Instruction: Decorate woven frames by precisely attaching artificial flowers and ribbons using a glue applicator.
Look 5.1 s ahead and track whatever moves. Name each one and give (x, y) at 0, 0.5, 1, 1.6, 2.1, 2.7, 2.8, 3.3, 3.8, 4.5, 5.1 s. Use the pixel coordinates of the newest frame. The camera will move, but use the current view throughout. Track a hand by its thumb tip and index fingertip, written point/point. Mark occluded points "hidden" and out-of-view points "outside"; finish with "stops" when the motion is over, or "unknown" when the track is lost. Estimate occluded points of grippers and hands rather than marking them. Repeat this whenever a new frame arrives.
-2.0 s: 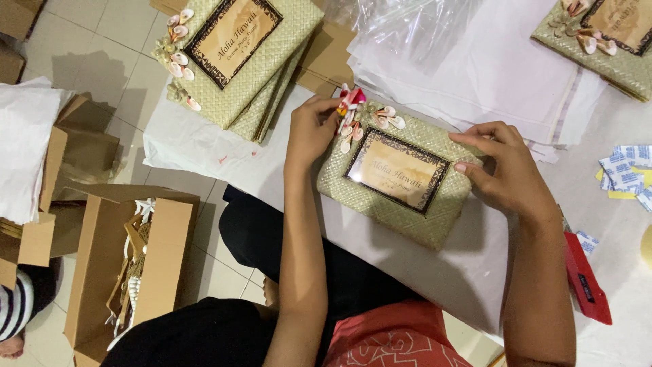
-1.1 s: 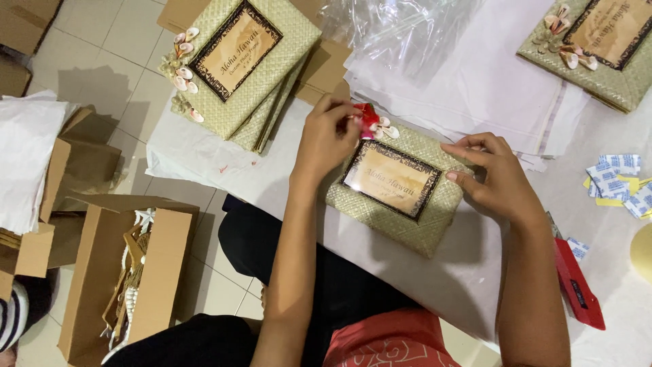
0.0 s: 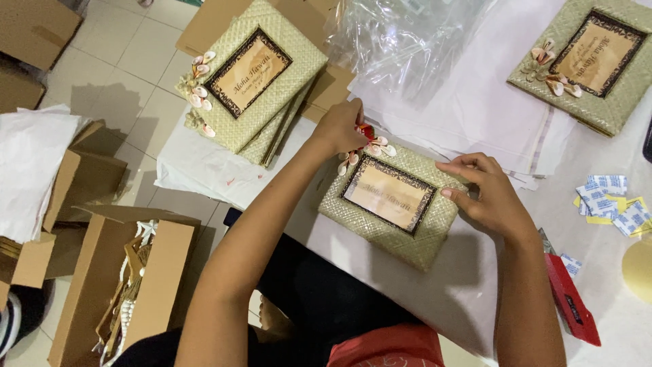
red, green and white cloth: (365, 131) (355, 136) (356, 124) (354, 130) (361, 140) (363, 137) (364, 143) (361, 130) (353, 143) (356, 138) (352, 124)
left hand: (360, 142)/(359, 126) (347, 139)/(354, 142) (351, 127)/(357, 125) (341, 136)/(354, 134) (343, 147)/(365, 142) (344, 143)/(368, 135) (350, 150)/(373, 144) (349, 135)/(361, 129) (341, 145)/(351, 145) (356, 144)/(356, 137) (349, 126)/(357, 118)

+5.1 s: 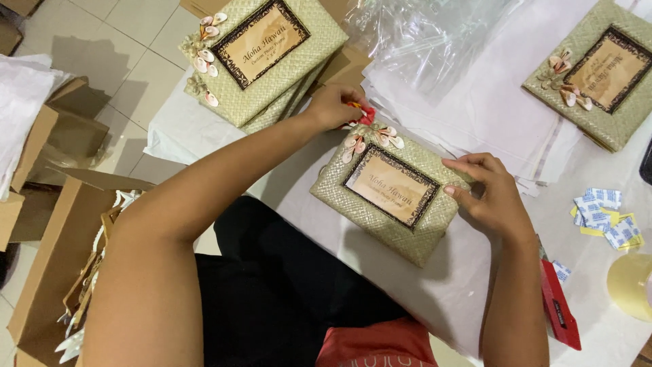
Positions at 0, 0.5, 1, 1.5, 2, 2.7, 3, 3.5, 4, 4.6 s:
red, green and white cloth: (363, 113) (362, 112) (344, 124) (327, 154) (318, 174) (340, 117) (351, 118) (332, 143) (312, 179) (297, 196)
left hand: (360, 115)/(369, 107) (363, 119)/(366, 108) (344, 131)/(351, 118) (329, 161)/(338, 144) (320, 189)/(330, 158) (333, 125)/(346, 103) (338, 123)/(361, 109) (325, 148)/(343, 138) (304, 179)/(319, 180) (304, 193)/(288, 196)

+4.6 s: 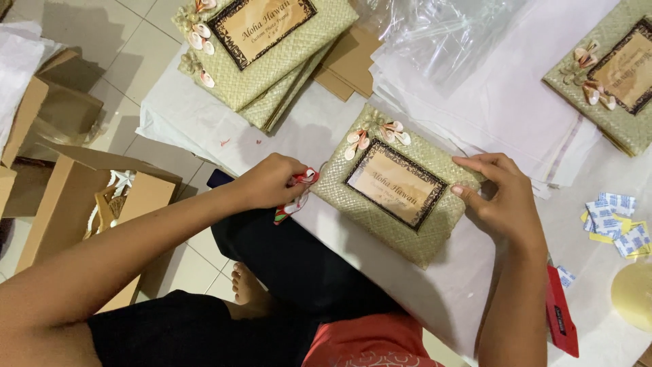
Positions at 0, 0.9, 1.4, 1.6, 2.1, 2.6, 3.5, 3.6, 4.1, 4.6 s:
woven photo frame with shell flowers: (395, 186) (401, 176) (396, 173) (398, 178) (400, 180) (405, 183) stops
red, green and white cloth: (300, 189) (314, 195) (369, 211) (382, 222) (429, 270) (375, 221) (369, 212) (377, 219) (373, 219) (377, 227)
left hand: (307, 186)/(290, 188) (326, 186)/(306, 190) (360, 217)/(346, 229) (361, 227)/(358, 236) (418, 267)/(414, 267) (371, 218)/(392, 211) (338, 191)/(344, 186) stops
right hand: (454, 187)/(455, 160) (462, 184)/(463, 156) (455, 182)/(459, 155) (461, 185)/(461, 157) (460, 187)/(462, 158) (461, 191)/(463, 163) (367, 232)/(355, 212) (378, 235)/(373, 213) (379, 234)/(373, 212) (390, 249)/(381, 241)

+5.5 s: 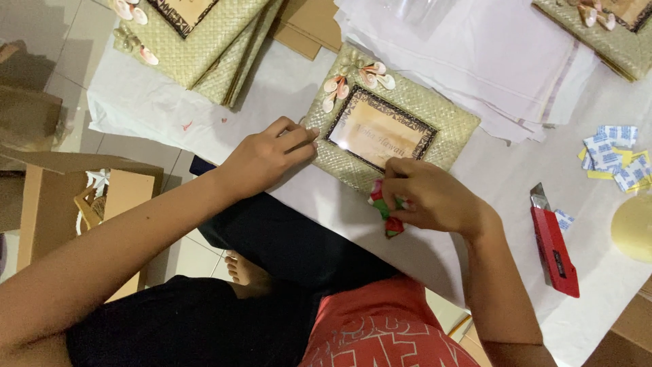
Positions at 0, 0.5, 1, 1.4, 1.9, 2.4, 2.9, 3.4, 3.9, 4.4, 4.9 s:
woven photo frame with shell flowers: (383, 133) (384, 132) (381, 128) (368, 135) (358, 144) (370, 171) stops
red, green and white cloth: (387, 207) (443, 172) (426, 163) (434, 155) (428, 142) (417, 147) (448, 144) (404, 89) (429, 123) (424, 131) (413, 133)
left hand: (307, 148)/(310, 151) (306, 141)/(309, 152) (345, 171)/(358, 163) (336, 170)/(346, 165) (316, 174)/(326, 174) (317, 184)/(332, 193) (316, 182)/(329, 193) (315, 182)/(330, 194) (315, 183)/(330, 193) (319, 184)/(332, 190) (321, 185)/(329, 191)
right hand: (388, 216)/(397, 206) (460, 184)/(433, 170) (427, 169)/(416, 159) (434, 159)/(430, 146) (422, 141)/(420, 123) (410, 141)/(414, 115) (448, 134)/(450, 123) (423, 132)/(410, 106) (441, 133)/(437, 124) (435, 139)/(420, 133) (412, 134)/(400, 126)

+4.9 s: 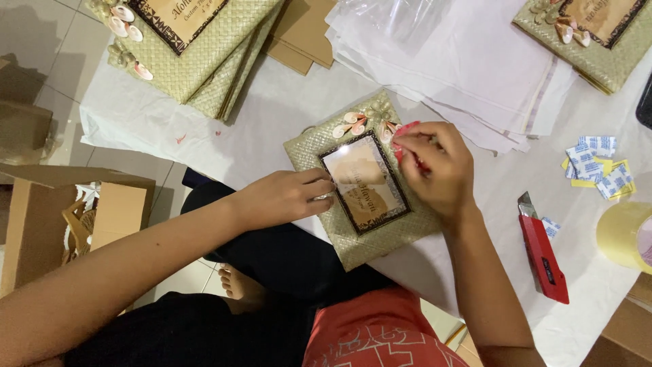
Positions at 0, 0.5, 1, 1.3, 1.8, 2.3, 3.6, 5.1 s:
red, green and white cloth: (406, 144) (411, 155) (405, 152) (387, 161) (397, 168) (407, 164) (369, 173) (381, 130)
left hand: (318, 196)/(326, 201) (320, 196)/(327, 201) (321, 199)/(328, 201) (317, 199)/(329, 201) (315, 199)/(327, 200) (316, 207)/(330, 205) (365, 183)/(365, 174) (379, 146)/(385, 132)
right hand: (405, 145)/(394, 137) (397, 159)/(404, 160) (418, 143)/(410, 137) (386, 153)/(382, 140) (393, 149)/(389, 147) (413, 143)/(410, 144) (415, 142)/(407, 139) (400, 156)/(394, 132)

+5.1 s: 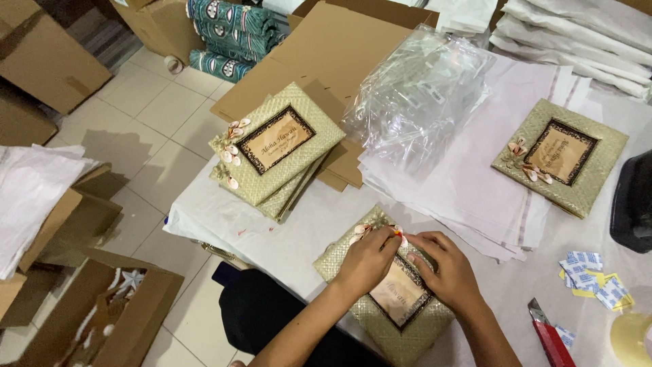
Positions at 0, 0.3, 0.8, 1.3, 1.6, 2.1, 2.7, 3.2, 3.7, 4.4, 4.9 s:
red, green and white cloth: (395, 234) (394, 236) (395, 236) (397, 226) (397, 226) (370, 216) (380, 215) (388, 221) (376, 208) (398, 234) (416, 256)
left hand: (394, 248)/(398, 236) (397, 248)/(399, 239) (398, 237)/(400, 229) (396, 239)/(402, 231) (396, 238)/(403, 234) (371, 216)/(373, 208) (383, 226)/(384, 224) (387, 235)/(388, 232) (382, 225)/(382, 219) (401, 250)/(405, 252) (410, 273)/(413, 273)
right hand: (411, 256)/(405, 237) (411, 256)/(405, 235) (417, 254)/(411, 234) (413, 249)/(408, 230) (413, 248)/(408, 231) (411, 244)/(406, 226) (406, 243)/(403, 225) (407, 245)/(403, 226) (408, 248)/(405, 230) (418, 243)/(414, 227) (418, 245)/(414, 229)

